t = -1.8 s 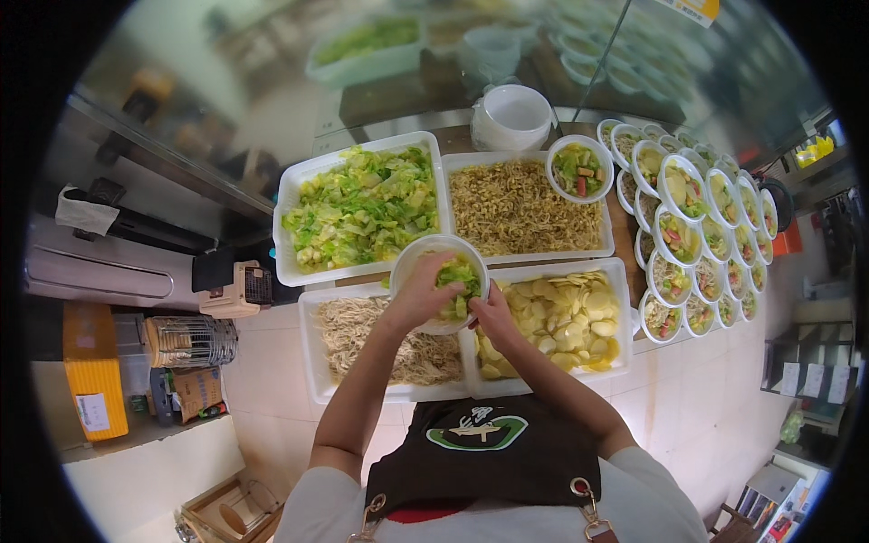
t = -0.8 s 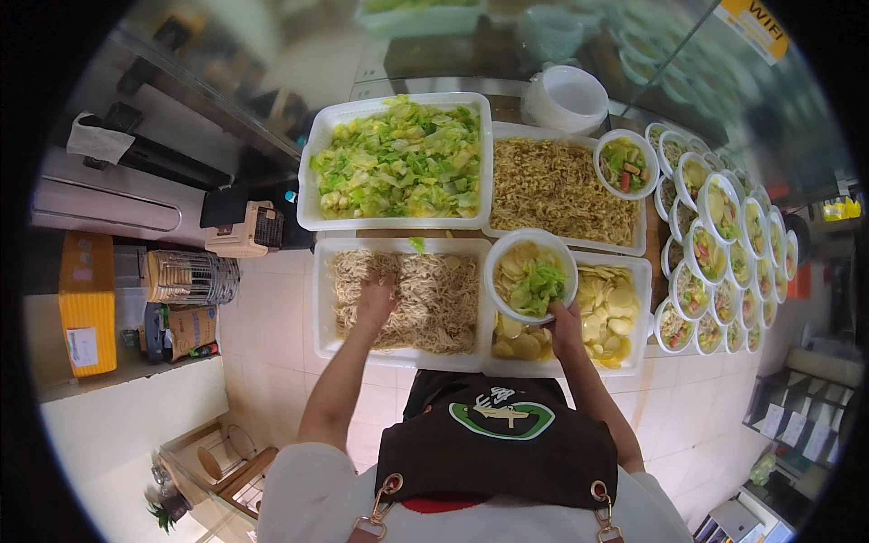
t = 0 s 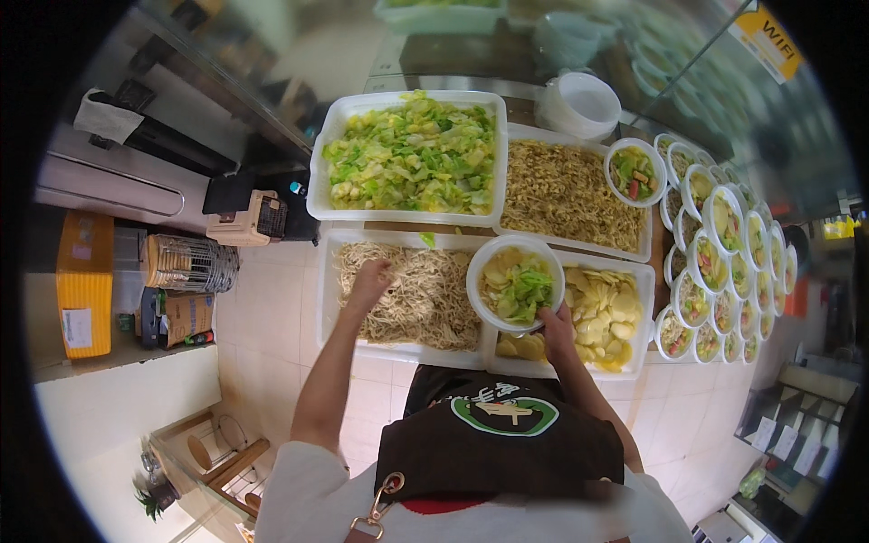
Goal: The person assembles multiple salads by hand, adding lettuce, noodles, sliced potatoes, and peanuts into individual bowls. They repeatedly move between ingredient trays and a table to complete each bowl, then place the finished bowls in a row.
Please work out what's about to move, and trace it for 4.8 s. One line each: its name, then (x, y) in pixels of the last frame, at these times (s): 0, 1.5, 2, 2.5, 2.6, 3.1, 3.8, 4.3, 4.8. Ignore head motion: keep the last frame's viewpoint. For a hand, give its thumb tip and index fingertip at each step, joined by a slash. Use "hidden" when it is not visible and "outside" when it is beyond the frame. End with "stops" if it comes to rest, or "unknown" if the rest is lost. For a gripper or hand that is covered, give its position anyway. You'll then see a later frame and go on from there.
white plastic bowl: (516, 282) (481, 289) (428, 286) (384, 293) (390, 302) (507, 298) (499, 254) (529, 279) (530, 279)
handful of chopped lettuce: (527, 289) (495, 293) (445, 270) (401, 284) (407, 289) (524, 296) (516, 254) (543, 282) (543, 280)
handful of pale noodles: (387, 273) (468, 281) (406, 274) (363, 292) (369, 293) (488, 295) (484, 270) (508, 274) (509, 272)
small lettuce leaf: (428, 239) (428, 239) (428, 239) (428, 239) (428, 239) (428, 239) (428, 238) (429, 238) (424, 179)
left hand: (388, 277)/(389, 265) (456, 291)/(466, 279) (440, 319)/(451, 303) (392, 347)/(392, 340) (396, 342)/(396, 335) (438, 192)/(439, 179) (496, 248)/(510, 231) (424, 237)/(418, 232) (428, 187)/(428, 179)
right hand: (538, 310)/(539, 293) (506, 315)/(503, 292) (461, 313)/(460, 287) (418, 319)/(420, 293) (425, 324)/(424, 300) (535, 323)/(535, 303) (527, 278)/(525, 262) (552, 308)/(555, 290) (554, 309)/(555, 289)

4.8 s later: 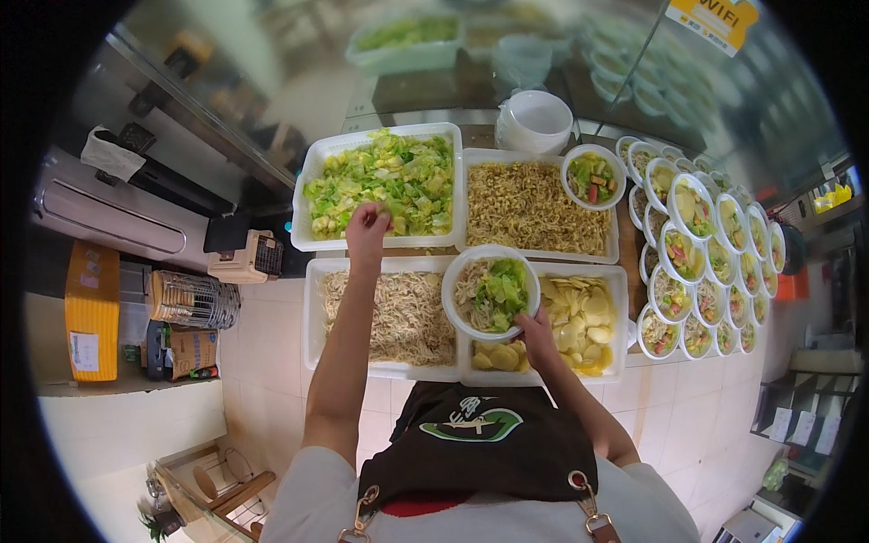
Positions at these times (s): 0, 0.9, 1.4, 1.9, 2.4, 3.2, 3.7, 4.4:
white plastic bowl: (490, 292) (366, 307) (270, 416) (246, 445) (222, 484) (218, 509) (221, 511) (220, 523)
handful of chopped lettuce: (504, 292) (378, 295) (269, 403) (238, 434) (215, 479) (213, 507) (214, 508) (214, 518)
handful of pale noodles: (471, 288) (341, 309) (273, 411) (243, 465) (228, 495) (225, 520) (226, 522) (224, 532)
left hand: (386, 216)/(385, 210) (376, 351)/(384, 334) (226, 446)/(217, 439) (214, 464)/(205, 459) outside outside outside outside
right hand: (517, 318)/(517, 300) (403, 322)/(396, 291) (275, 408)/(271, 402) (240, 431)/(237, 430) (210, 472)/(212, 475) (210, 505)/(212, 505) (210, 507)/(213, 506) (211, 518)/(211, 516)

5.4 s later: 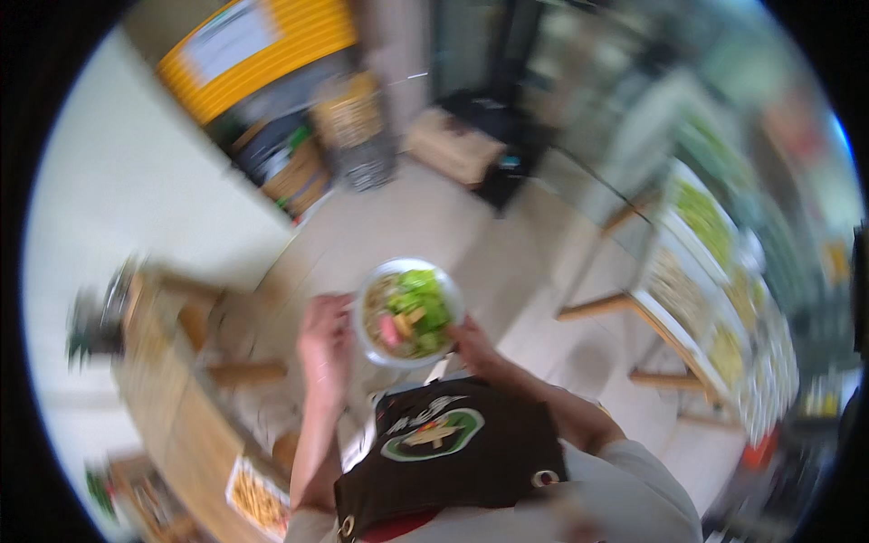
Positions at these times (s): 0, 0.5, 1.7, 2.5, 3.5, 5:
white plastic bowl: (409, 314) (634, 288) (748, 326) (760, 323) stops
white plastic bowl: hidden (759, 249) (759, 249) (751, 246) (733, 348) (754, 391)
handful of chopped lettuce: (422, 304) (637, 298) (747, 332) (759, 330) stops
handful of pale noodles: (379, 307) (623, 268) (746, 317) hidden (755, 314) (755, 314)
handful of sausage and tofu pieces: (399, 327) (616, 288) (739, 324) hidden (758, 319) (758, 319)
left hand: (345, 326)/(352, 302) (376, 320)/(374, 321) (564, 268)/(564, 274) (588, 317)/(586, 319) (689, 226)/(689, 217) (714, 351)/(721, 341)
right hand: (441, 331)/(434, 310) (626, 317)/(626, 309) (743, 342)/(740, 344) (747, 259)/(752, 261) (727, 373)/(717, 363) (747, 411)/(742, 409)

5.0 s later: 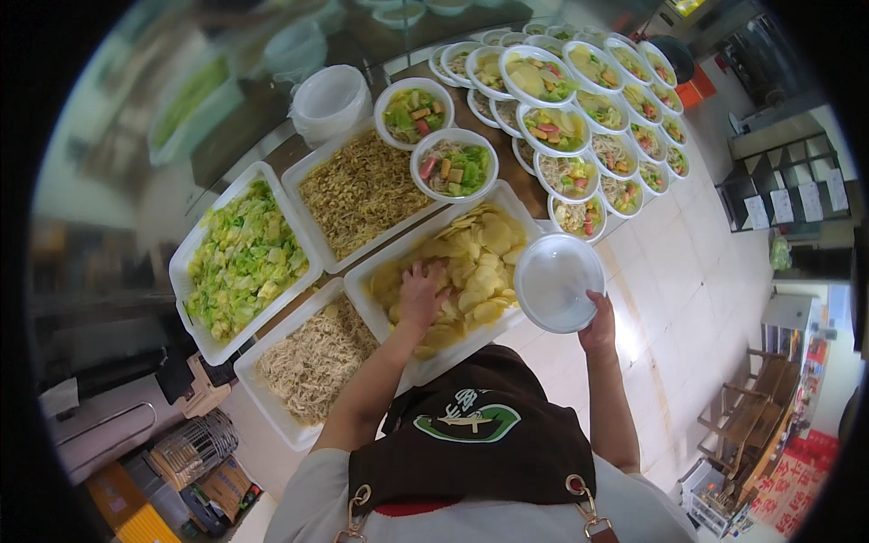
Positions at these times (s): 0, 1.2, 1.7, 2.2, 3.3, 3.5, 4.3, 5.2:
white plastic bowl: (559, 282) (504, 270) (475, 272) (581, 267) (552, 267) (555, 269) (523, 271) (428, 262)
handful of potato slices: (425, 273) (454, 255) (494, 272) (584, 271) (553, 272) (560, 272) (528, 274) (438, 260)
handful of bean sprouts: hidden hidden hidden hidden hidden hidden (365, 197) (331, 213)
left hand: (446, 293)/(440, 268) (462, 264)/(467, 248) (486, 270)/(496, 250) (495, 247)/(501, 226) (444, 260)/(451, 244) (439, 254)/(444, 241) (386, 208)/(380, 195) (338, 223)/(341, 203)
right hand: (590, 293)/(585, 279) (536, 264)/(531, 251) (521, 262)/(512, 248) (617, 275)/(608, 266) (587, 270)/(577, 261) (593, 272)/(584, 264) (561, 267)/(552, 258) (469, 245)/(459, 236)

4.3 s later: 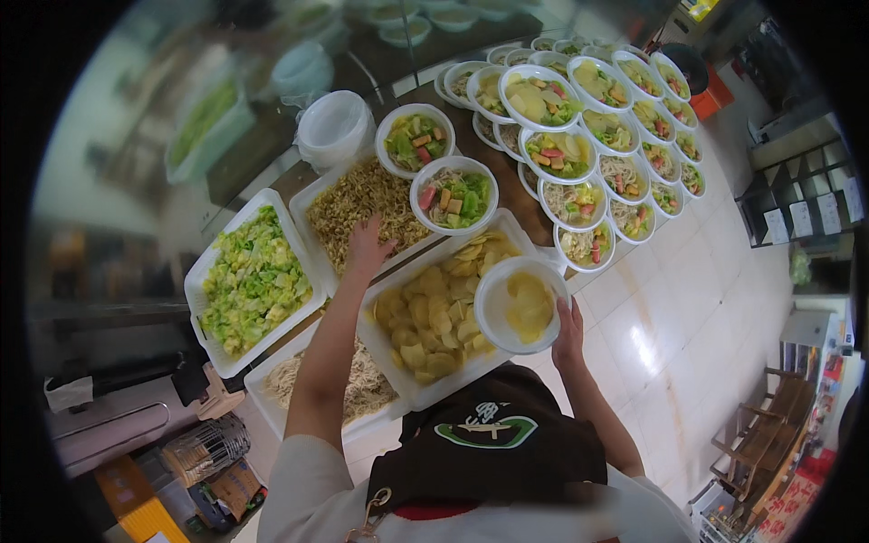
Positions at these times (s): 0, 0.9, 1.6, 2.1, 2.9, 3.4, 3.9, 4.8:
white plastic bowl: (523, 304) (428, 293) (411, 325) (415, 333) (412, 338) (363, 355) (379, 346) (365, 334)
handful of potato slices: (530, 305) (438, 291) (420, 318) (424, 329) (420, 332) (358, 331) (372, 325) (362, 312)
handful of bean sprouts: (371, 224) (328, 250) (399, 333) (403, 341) (398, 346) hidden hidden hidden
handful of pale noodles: hidden hidden hidden (329, 376) (322, 359) (358, 368) (390, 355) (370, 343)
left hand: (391, 234)/(386, 222) (335, 259)/(337, 240) (322, 357)/(317, 348) (338, 379)/(333, 370) (326, 365)/(324, 349) (353, 377)/(355, 350) (352, 363)/(353, 347) (237, 303)/(225, 280)
right hand: (563, 300)/(556, 289) (468, 278)/(460, 267) (445, 307)/(440, 293) (446, 318)/(443, 305) (440, 323)/(436, 308) (390, 335)/(384, 323) (409, 329)/(403, 316) (396, 316)/(391, 304)

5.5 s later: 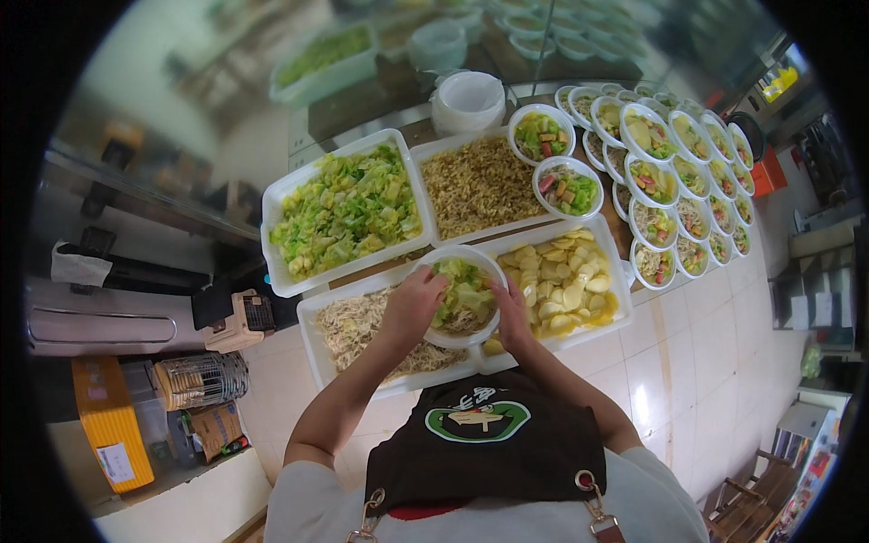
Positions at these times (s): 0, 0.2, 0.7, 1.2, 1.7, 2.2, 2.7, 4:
white plastic bowl: (459, 296) (471, 290) (436, 299) (403, 322) (414, 310) (379, 445) (315, 483) outside
handful of pale noodles: (463, 319) (470, 314) (447, 326) (418, 348) (440, 310) (401, 437) (322, 474) outside
handful of chopped lettuce: (459, 288) (469, 282) (439, 285) (398, 315) (407, 311) (376, 448) (314, 486) outside
left hand: (438, 293)/(441, 289) (435, 289)/(437, 287) (433, 320)/(433, 312) (301, 351)/(294, 338) (395, 457)/(391, 453) outside/(460, 542) outside outside
right hand: (493, 281)/(484, 273) (507, 280)/(497, 271) (476, 286)/(466, 276) (433, 311)/(428, 301) (424, 296)/(411, 283) (358, 423)/(361, 428) (291, 470)/(299, 469) outside

